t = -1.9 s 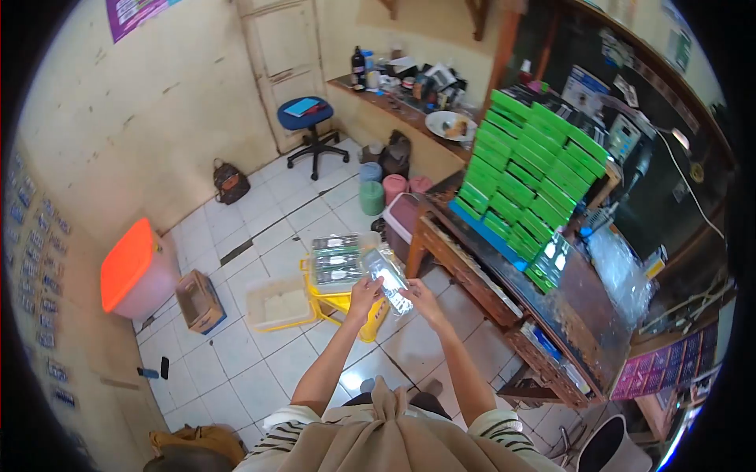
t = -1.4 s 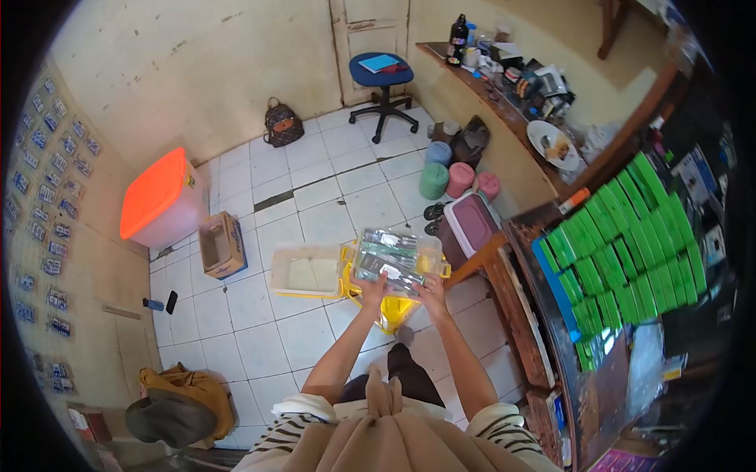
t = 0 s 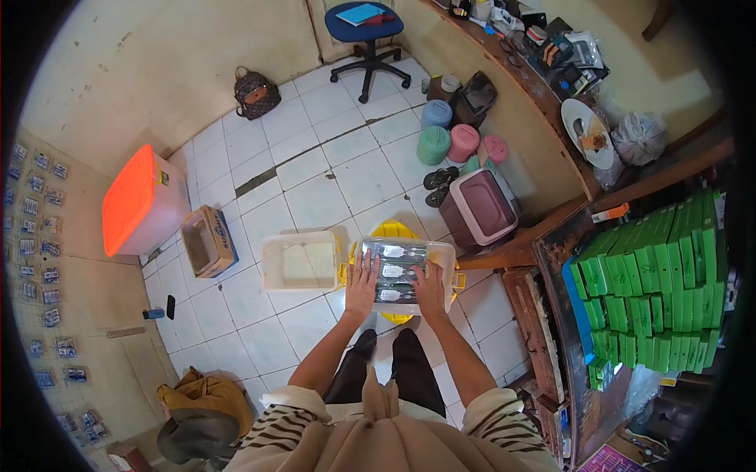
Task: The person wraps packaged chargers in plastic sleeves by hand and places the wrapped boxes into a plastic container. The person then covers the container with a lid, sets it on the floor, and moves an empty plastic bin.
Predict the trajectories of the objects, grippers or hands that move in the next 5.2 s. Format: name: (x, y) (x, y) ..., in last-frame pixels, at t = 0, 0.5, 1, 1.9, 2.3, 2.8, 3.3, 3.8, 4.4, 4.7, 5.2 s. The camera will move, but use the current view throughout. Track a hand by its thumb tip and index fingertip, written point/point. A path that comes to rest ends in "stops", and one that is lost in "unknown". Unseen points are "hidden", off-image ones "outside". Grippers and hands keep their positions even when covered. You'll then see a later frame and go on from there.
green and black charger box: (616, 369) (616, 369) (616, 369) (620, 365) (623, 395) (608, 413) stops
clear plastic sleeve: hidden hidden hidden (615, 453) (615, 453) (615, 453) (612, 449) (622, 468) (618, 459) (616, 450) (618, 457)
left hand: (371, 279)/(378, 257) (408, 331)/(420, 307) (397, 373)/(399, 366) (597, 391)/(611, 382) (607, 408)/(618, 393) (599, 423)/(607, 414) (590, 445)/(600, 441) (610, 456)/(616, 451) (627, 421)/(623, 421) (621, 408)/(621, 406) (622, 429)/(630, 425)
right hand: (414, 284)/(414, 267) (468, 355)/(476, 346) (438, 438)/(438, 438) (601, 371)/(603, 366) (606, 406)/(609, 399) (591, 423)/(596, 419) (588, 444)/(591, 444) (616, 456)/(614, 456) (624, 435)/(629, 432) (623, 427)/(624, 424) (623, 433)/(625, 430)

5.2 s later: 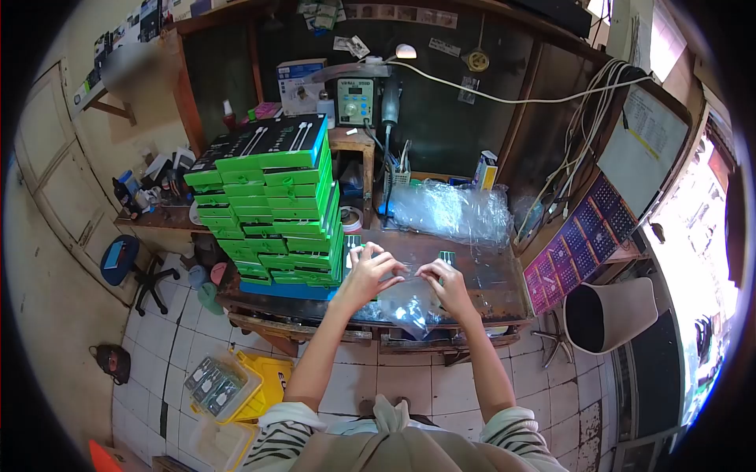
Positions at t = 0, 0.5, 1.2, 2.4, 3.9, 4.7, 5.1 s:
green and black charger box: (446, 265) (448, 279) (463, 257) (467, 240) (434, 267) (426, 267) (431, 273)
clear plastic sleeve: (402, 302) (422, 292) (434, 285) (431, 290) (433, 287) (428, 284) (434, 279)
left hand: (403, 281)/(402, 269) (412, 272)/(409, 266) (424, 262)/(420, 257) (427, 268)/(429, 263) (438, 269)/(431, 245) (426, 263)/(425, 249) (424, 271)/(417, 248)
right hand: (424, 277)/(422, 273) (445, 272)/(456, 265) (467, 271)/(472, 258) (491, 235)/(497, 221) (440, 263)/(444, 249) (439, 253)/(439, 253) (451, 255)/(451, 254)

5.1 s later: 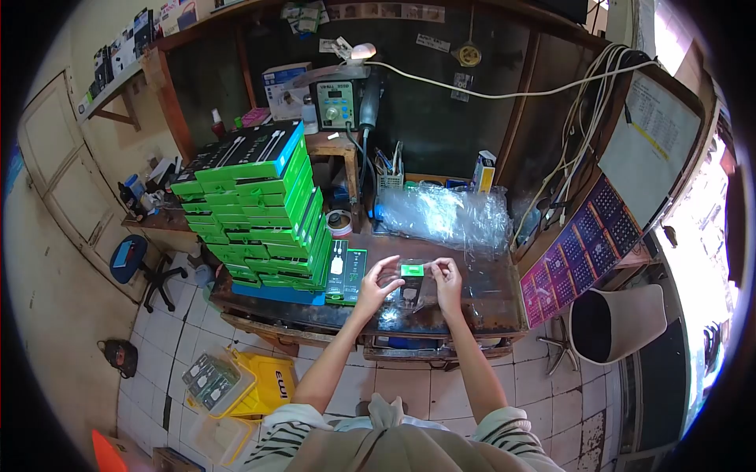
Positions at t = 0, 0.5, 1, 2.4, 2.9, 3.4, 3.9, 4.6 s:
green and black charger box: (411, 282) (411, 287) (413, 287) (412, 287) (414, 286) (410, 283) (411, 288) (263, 369)
clear plastic sleeve: (406, 291) (413, 282) (416, 277) (413, 275) (412, 281) (410, 287) (409, 292) (265, 371)
left hand: (403, 280)/(397, 256) (400, 249)/(400, 250) (399, 233)/(401, 232) (400, 254)/(398, 266) (400, 258)/(392, 246) (412, 284)/(404, 267) (407, 298)/(397, 287) (255, 369)/(238, 359)
right hand: (433, 264)/(434, 263) (443, 251)/(442, 251) (450, 237)/(450, 236) (431, 255)/(431, 264) (429, 264)/(431, 277) (414, 271)/(418, 258) (409, 294)/(415, 283) (253, 363)/(252, 353)

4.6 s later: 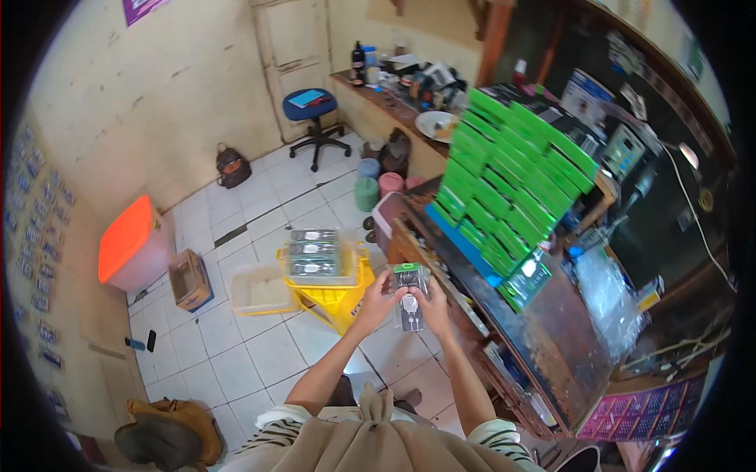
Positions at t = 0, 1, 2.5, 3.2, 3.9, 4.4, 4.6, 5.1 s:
green and black charger box: (409, 296) (315, 270) stops
clear plastic sleeve: (409, 300) (315, 270) stops
clear plastic sleeve: (598, 375) (598, 375) (598, 375) (598, 375) (600, 375) (605, 350) (605, 349) (596, 344)
left hand: (405, 291)/(394, 270) (301, 271)/(291, 276) (304, 343)/(312, 336) (418, 393)/(422, 389) (564, 391)/(582, 383) (576, 366)/(575, 362) (573, 350)/(571, 348) (555, 347)/(565, 344)
right hand: (412, 287)/(416, 277) (329, 269)/(339, 263) (392, 381)/(393, 380) (454, 429)/(455, 426) (571, 391)/(577, 393) (586, 372)/(591, 370) (583, 362)/(587, 361) (563, 353)/(566, 350)

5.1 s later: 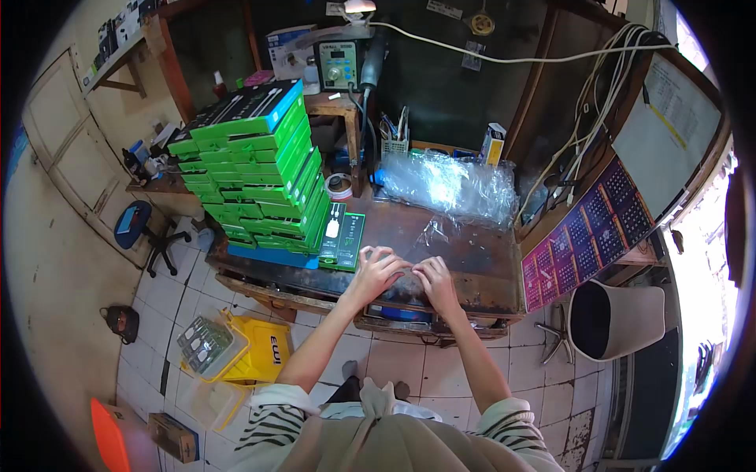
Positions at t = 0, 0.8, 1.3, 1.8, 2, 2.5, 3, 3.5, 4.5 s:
green and black charger box: (333, 230) (333, 230) (333, 230) (333, 230) (333, 231) (351, 236) (390, 237) (416, 245) (443, 229)
clear plastic sleeve: (423, 250) (390, 239) (404, 232) (368, 236) (368, 236) (368, 236) (368, 236) (376, 251) (404, 231)
left hand: (403, 276)/(407, 266) (374, 259)/(378, 249) (393, 256)/(395, 243) (330, 261)/(328, 250) (319, 264)/(316, 249) (343, 249)/(341, 227) (378, 238)/(378, 217) (370, 259)/(378, 246) (399, 231)/(393, 226)
right hand: (417, 273)/(418, 269) (402, 262)/(405, 252) (415, 241)/(424, 237) (369, 249)/(370, 242) (338, 253)/(339, 239) (362, 246)/(354, 227) (394, 246)/(403, 232) (411, 248)/(427, 238) (434, 238)/(438, 230)

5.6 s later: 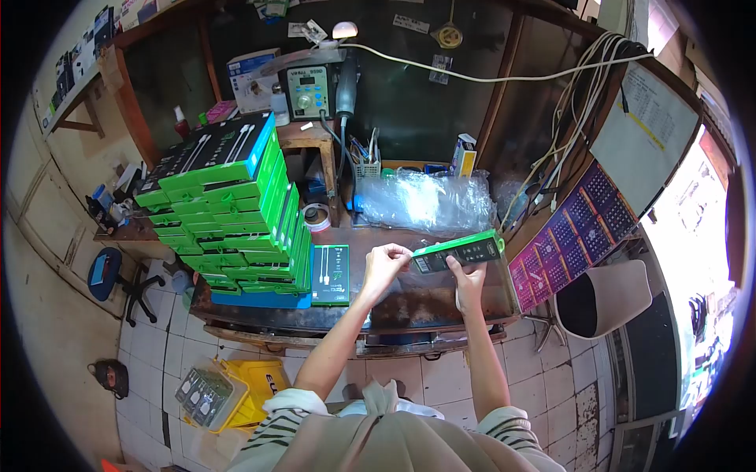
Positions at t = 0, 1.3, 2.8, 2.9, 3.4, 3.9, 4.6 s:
green and black charger box: (457, 253) (443, 248) (407, 277) (405, 272) (415, 266) (410, 284) (416, 269)
clear plastic sleeve: (393, 289) (405, 283) (406, 281) (409, 276) (424, 252) (417, 264) (413, 267)
left hand: (408, 256)/(408, 255) (418, 272)/(415, 254) (391, 258)/(388, 250) (391, 253)/(389, 243) (398, 214)/(394, 206) (414, 268)/(404, 227) (398, 237)/(400, 238)
right hand: (449, 259)/(468, 243) (451, 242)/(484, 218) (434, 265)/(440, 263) (439, 258)/(445, 256) (456, 222)/(463, 219) (448, 228)/(453, 220) (421, 247)/(439, 234)

